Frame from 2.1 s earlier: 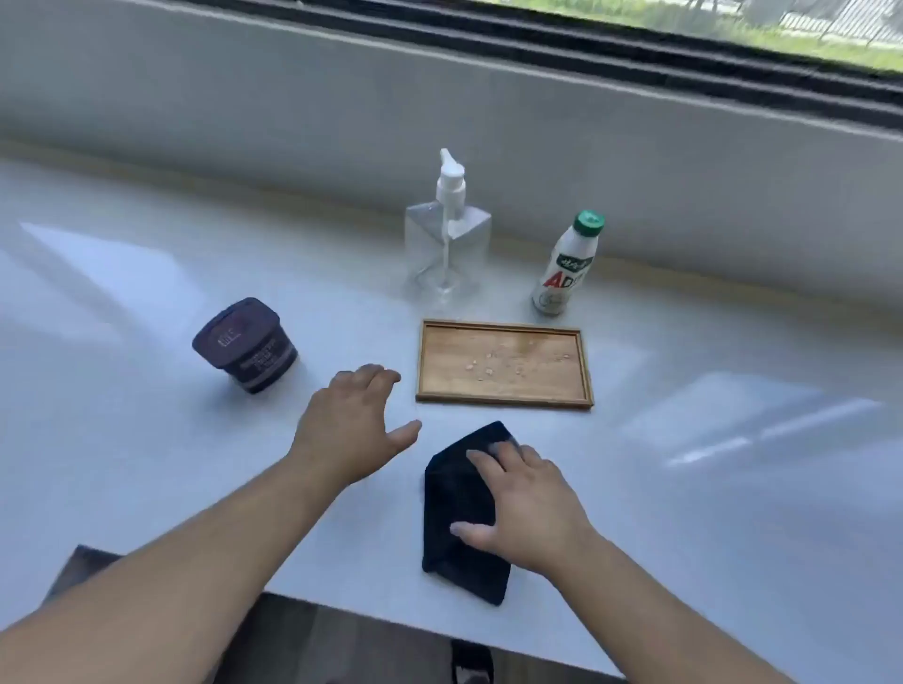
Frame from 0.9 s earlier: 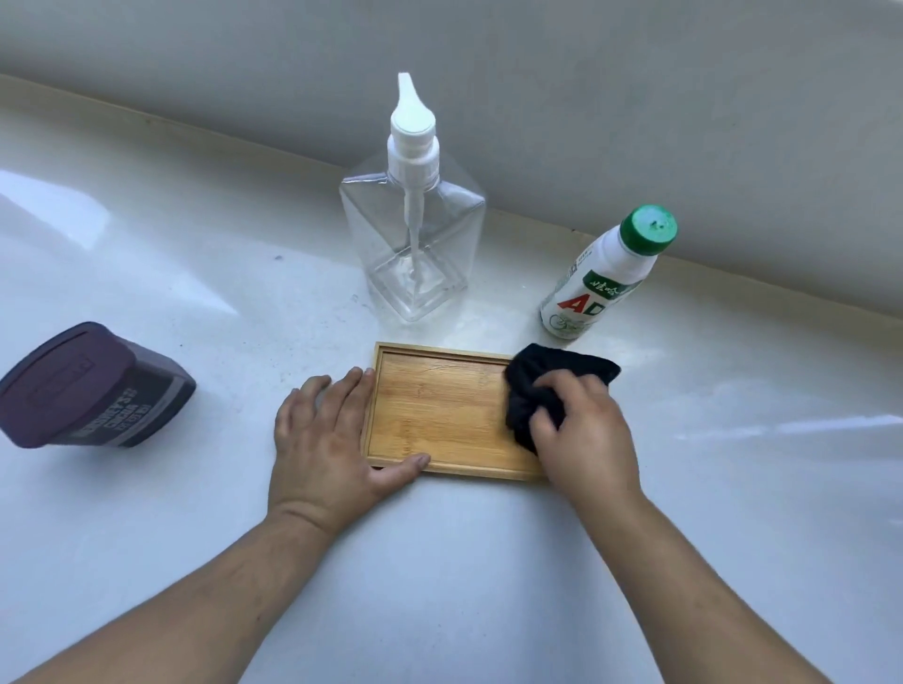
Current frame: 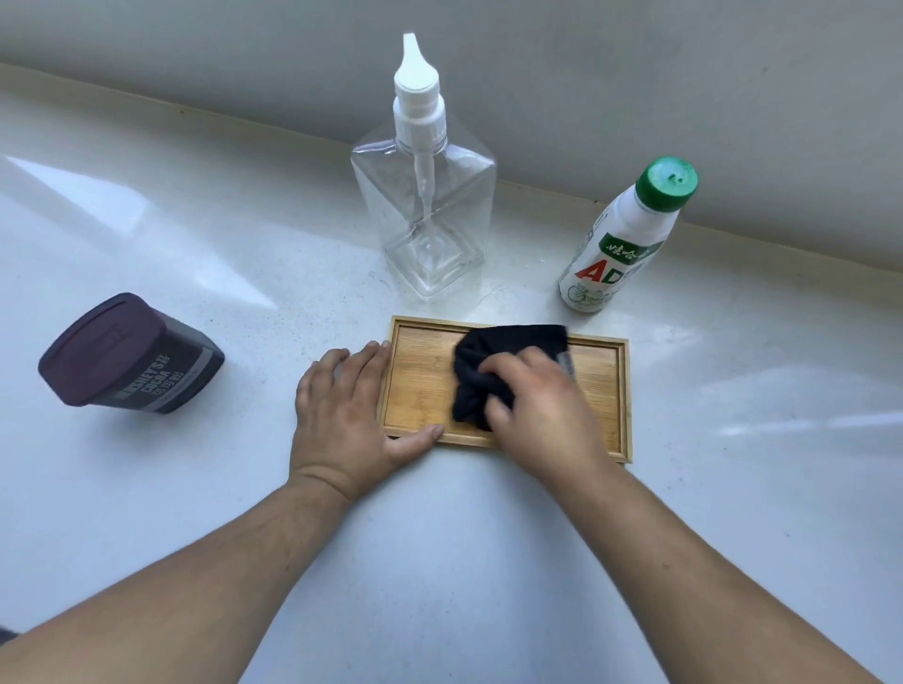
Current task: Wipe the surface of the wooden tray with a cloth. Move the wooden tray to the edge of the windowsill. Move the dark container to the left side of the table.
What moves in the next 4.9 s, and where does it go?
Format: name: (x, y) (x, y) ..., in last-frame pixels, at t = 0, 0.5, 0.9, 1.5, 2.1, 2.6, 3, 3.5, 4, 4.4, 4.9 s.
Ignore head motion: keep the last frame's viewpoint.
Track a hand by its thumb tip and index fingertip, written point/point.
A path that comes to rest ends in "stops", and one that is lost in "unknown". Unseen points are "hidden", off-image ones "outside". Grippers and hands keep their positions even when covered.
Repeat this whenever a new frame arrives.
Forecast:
dark navy cloth: (505, 367) (423, 553) (437, 539) stops
wooden tray: (505, 389) (505, 389) (499, 389) (739, 434) outside outside (890, 320) stops
dark purple container: (131, 355) (131, 355) (131, 355) (131, 355) (131, 355) (131, 355) (131, 355) (131, 355) (154, 338) outside outside
left hand: (435, 427)/(378, 351) (400, 389)/(381, 348) (388, 393)/(394, 371) (666, 451)/(659, 423) outside/(892, 324) outside (560, 426)/(536, 408) outside (135, 361)/(96, 311) outside outside
right hand: (495, 402)/(485, 369) (386, 630)/(379, 586) (619, 409)/(632, 405) outside outside outside (734, 443)/(730, 400) (136, 471)/(184, 404) (169, 334)/(162, 346) outside outside

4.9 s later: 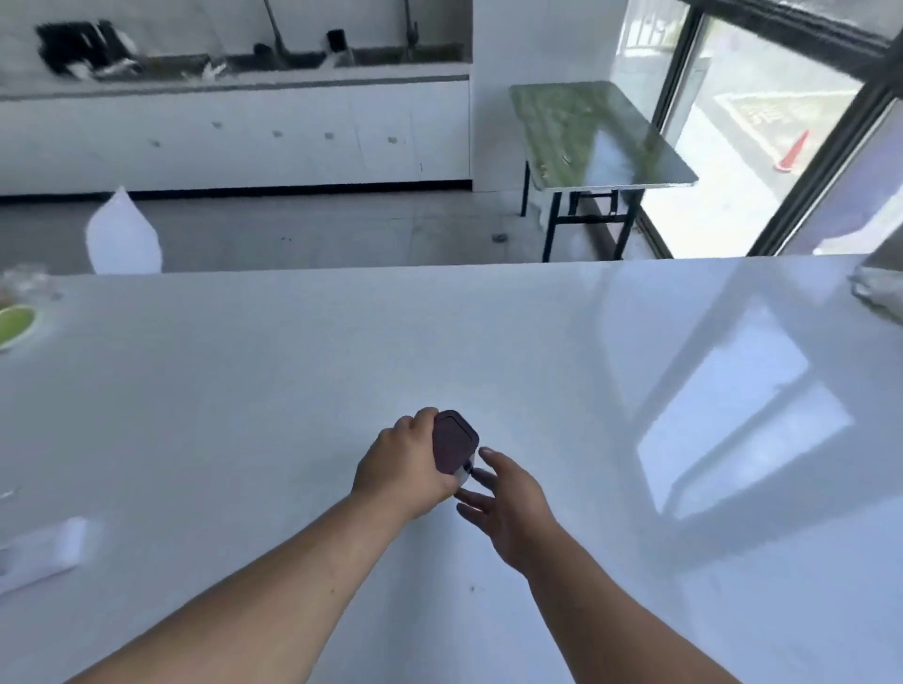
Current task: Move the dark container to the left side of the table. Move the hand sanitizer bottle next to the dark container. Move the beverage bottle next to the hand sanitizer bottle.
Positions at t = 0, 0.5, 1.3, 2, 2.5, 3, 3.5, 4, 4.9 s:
dark purple container: (451, 444) (382, 466) hidden hidden hidden (350, 469) stops
clear pump bottle: outside outside outside outside outside (548, 424) (461, 419) (452, 427) (452, 427)
left hand: (468, 467)/(438, 417) (387, 489)/(356, 432) unknown
right hand: (483, 458)/(476, 458) (401, 471)/(396, 474) unknown

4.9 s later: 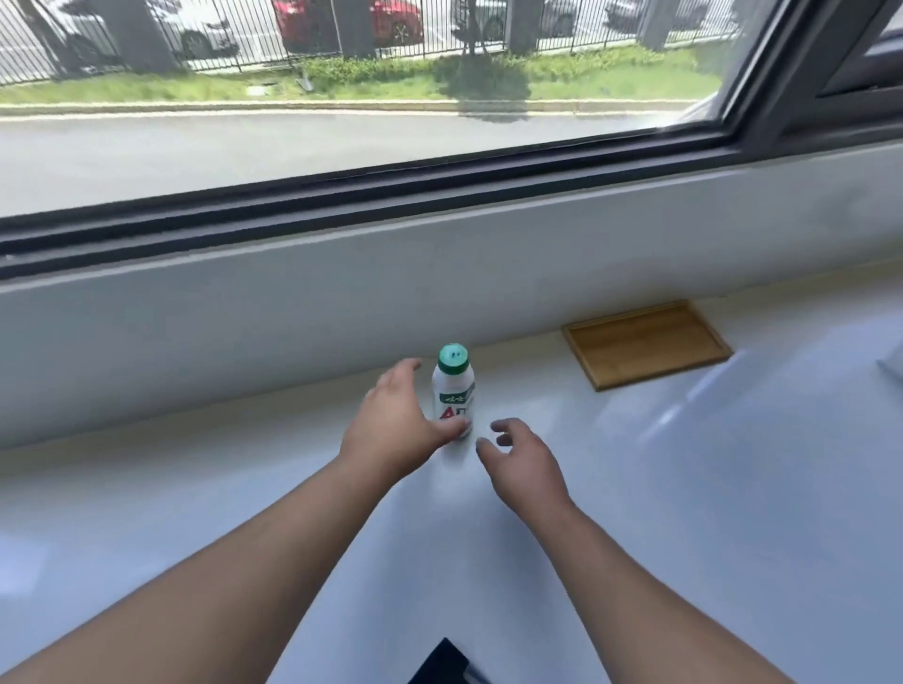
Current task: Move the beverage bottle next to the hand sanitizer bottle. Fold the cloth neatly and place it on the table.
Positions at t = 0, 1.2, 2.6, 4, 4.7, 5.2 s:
dark navy cloth: (447, 667) (447, 667) (447, 667) (372, 508) (477, 486) (466, 452)
white drink bottle with green cap: (453, 392) outside hidden hidden hidden hidden
left hand: (468, 419)/(416, 358) outside outside (386, 601)/(356, 550) (440, 515)/(468, 499) (450, 393)/(473, 394)
right hand: (480, 442)/(489, 427) outside outside (347, 554)/(367, 559) (492, 381)/(513, 402) (563, 471)/(509, 569)

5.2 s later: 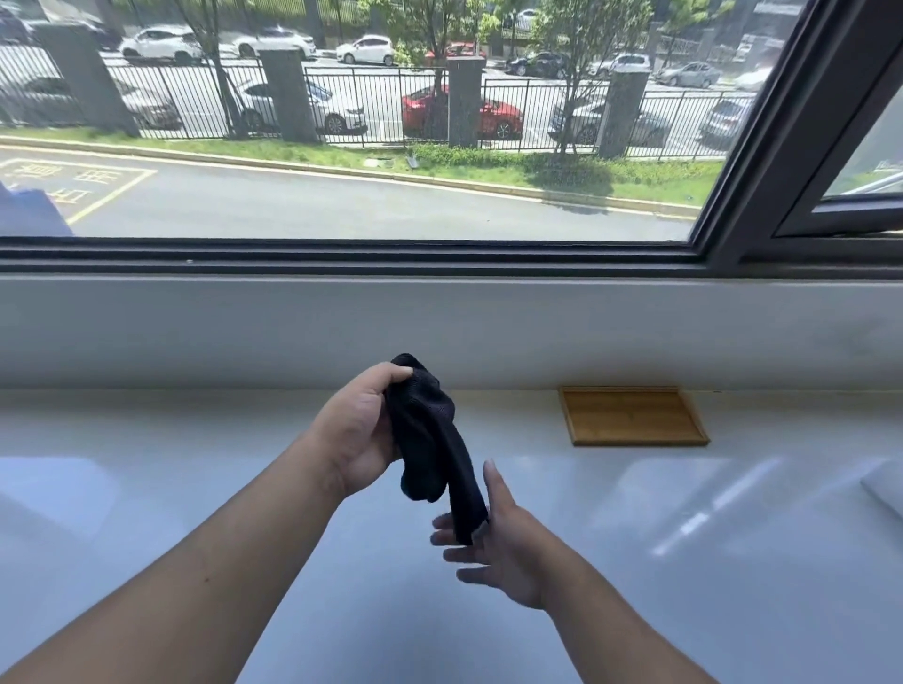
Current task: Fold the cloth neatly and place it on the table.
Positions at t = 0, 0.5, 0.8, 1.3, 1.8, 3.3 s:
dark navy cloth: (429, 437) (389, 437) (411, 441) (412, 466) (408, 446) (428, 552)
left hand: (411, 375)/(430, 384) (321, 414)/(328, 429) (326, 424)/(340, 430) (346, 429)/(361, 436) (328, 421)/(322, 430) (407, 558)/(394, 516)
right hand: (488, 460)/(439, 526) (475, 409)/(476, 437) (499, 375)/(479, 395) (498, 456)/(482, 445) (519, 427)/(521, 434) (466, 560)/(477, 512)

